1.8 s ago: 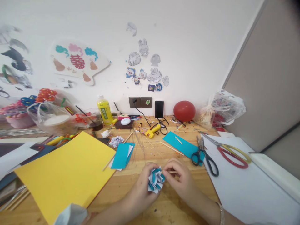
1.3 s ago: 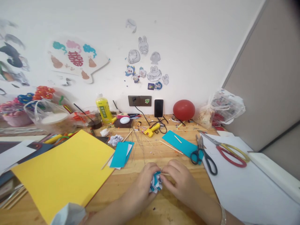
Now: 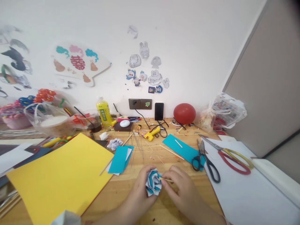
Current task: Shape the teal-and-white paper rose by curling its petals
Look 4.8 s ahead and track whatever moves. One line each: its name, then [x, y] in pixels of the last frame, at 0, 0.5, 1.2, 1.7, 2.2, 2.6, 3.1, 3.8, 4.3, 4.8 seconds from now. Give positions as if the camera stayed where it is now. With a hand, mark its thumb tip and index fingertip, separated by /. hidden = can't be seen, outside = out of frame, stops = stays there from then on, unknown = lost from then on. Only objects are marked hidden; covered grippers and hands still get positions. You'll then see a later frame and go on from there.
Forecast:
left hand: [155, 188]/[156, 170] [153, 188]/[157, 171] [152, 192]/[159, 174] [152, 197]/[158, 175] [157, 186]/[155, 167] [153, 187]/[155, 167] [153, 187]/[156, 171] [157, 188]/[156, 171] stops
right hand: [164, 179]/[162, 183] [165, 180]/[162, 186] [165, 181]/[168, 185] [163, 178]/[169, 182] [163, 182]/[162, 184] [164, 186]/[163, 190] [163, 187]/[162, 190] [163, 184]/[160, 187] [163, 187]/[159, 186] [164, 183]/[159, 188]

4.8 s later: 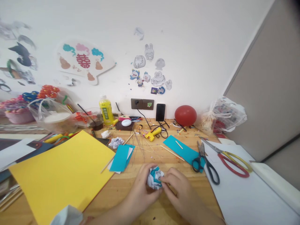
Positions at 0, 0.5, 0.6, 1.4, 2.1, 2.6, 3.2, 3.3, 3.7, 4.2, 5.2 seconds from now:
teal-and-white paper rose: [156, 178] [155, 179] [155, 179] [154, 179] [155, 178] [156, 178] [156, 178] [155, 179] [153, 181] [154, 187] [157, 191]
thin wooden stick: [166, 182] [167, 183] [167, 183] [167, 184] [166, 184] [170, 182] hidden hidden hidden [177, 177] [176, 181]
left hand: [157, 187]/[158, 168] [155, 187]/[157, 168] [155, 187]/[157, 168] [151, 186]/[158, 169] [152, 186]/[157, 168] [152, 186]/[161, 172] [156, 187]/[153, 165] [157, 187]/[150, 161] [159, 187]/[149, 161] [160, 193]/[159, 174] [160, 196]/[166, 181]
right hand: [165, 183]/[160, 188] [161, 188]/[156, 189] [162, 190]/[155, 188] [164, 186]/[160, 187] [162, 185]/[157, 185] [165, 183]/[159, 184] [167, 187]/[159, 181] [166, 191]/[158, 183] [172, 197]/[162, 188] [173, 176]/[168, 178] [168, 181]/[165, 184]

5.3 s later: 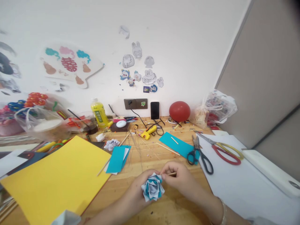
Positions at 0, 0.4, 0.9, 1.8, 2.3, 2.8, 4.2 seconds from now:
teal-and-white paper rose: [153, 187] [152, 185] [151, 188] [150, 179] [151, 190] [150, 184] [152, 181]
left hand: [156, 194]/[160, 177] [155, 193]/[157, 175] [157, 196]/[157, 178] [155, 191]/[154, 170] [155, 197]/[158, 186] [155, 193]/[155, 179] [155, 199]/[156, 172]
right hand: [163, 176]/[162, 179] [160, 174]/[161, 174] [158, 177]/[159, 177] [161, 175]/[158, 180] [163, 180]/[159, 185] [158, 180]/[157, 178] [164, 182]/[164, 188]

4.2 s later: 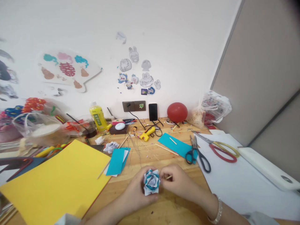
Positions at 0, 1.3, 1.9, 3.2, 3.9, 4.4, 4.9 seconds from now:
teal-and-white paper rose: [151, 182] [152, 198] [151, 189] [149, 192] [147, 182] stops
left hand: [155, 199]/[156, 172] [155, 209]/[159, 192] [156, 198]/[157, 181] [154, 209]/[155, 184] [155, 190]/[152, 176] [153, 187]/[152, 174] [151, 189]/[153, 177]
right hand: [163, 182]/[164, 188] [163, 185]/[160, 191] [160, 180]/[159, 186] [156, 186]/[157, 187] [156, 178]/[157, 181] [156, 182]/[155, 184] [157, 183]/[156, 188]

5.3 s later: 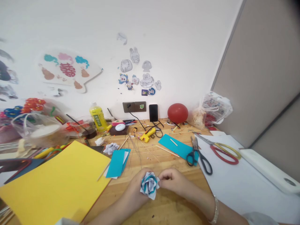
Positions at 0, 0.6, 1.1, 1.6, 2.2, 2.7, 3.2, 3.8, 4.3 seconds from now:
left hand: [152, 190]/[153, 179] [154, 197]/[156, 184] [156, 194]/[155, 181] [154, 194]/[156, 182] [156, 197]/[158, 186] [155, 195]/[156, 181] [154, 196]/[155, 177] [154, 189]/[149, 168] [155, 190]/[152, 174]
right hand: [158, 184]/[157, 190] [156, 187]/[160, 195] [157, 190]/[159, 193] [156, 183]/[158, 188] [159, 185]/[159, 189] [158, 185]/[158, 187] [158, 184]/[157, 185] stops

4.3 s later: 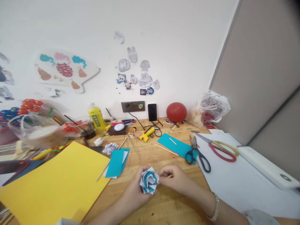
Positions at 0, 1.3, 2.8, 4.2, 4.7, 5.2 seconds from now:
left hand: [154, 189]/[152, 173] [153, 189]/[153, 175] [150, 191]/[154, 175] [154, 186]/[153, 173] [157, 193]/[151, 167] [158, 184]/[149, 171]
right hand: [157, 181]/[156, 184] [158, 178]/[155, 181] [160, 180]/[160, 187] [156, 179]/[156, 183] [157, 174]/[160, 176] [154, 183]/[159, 183]

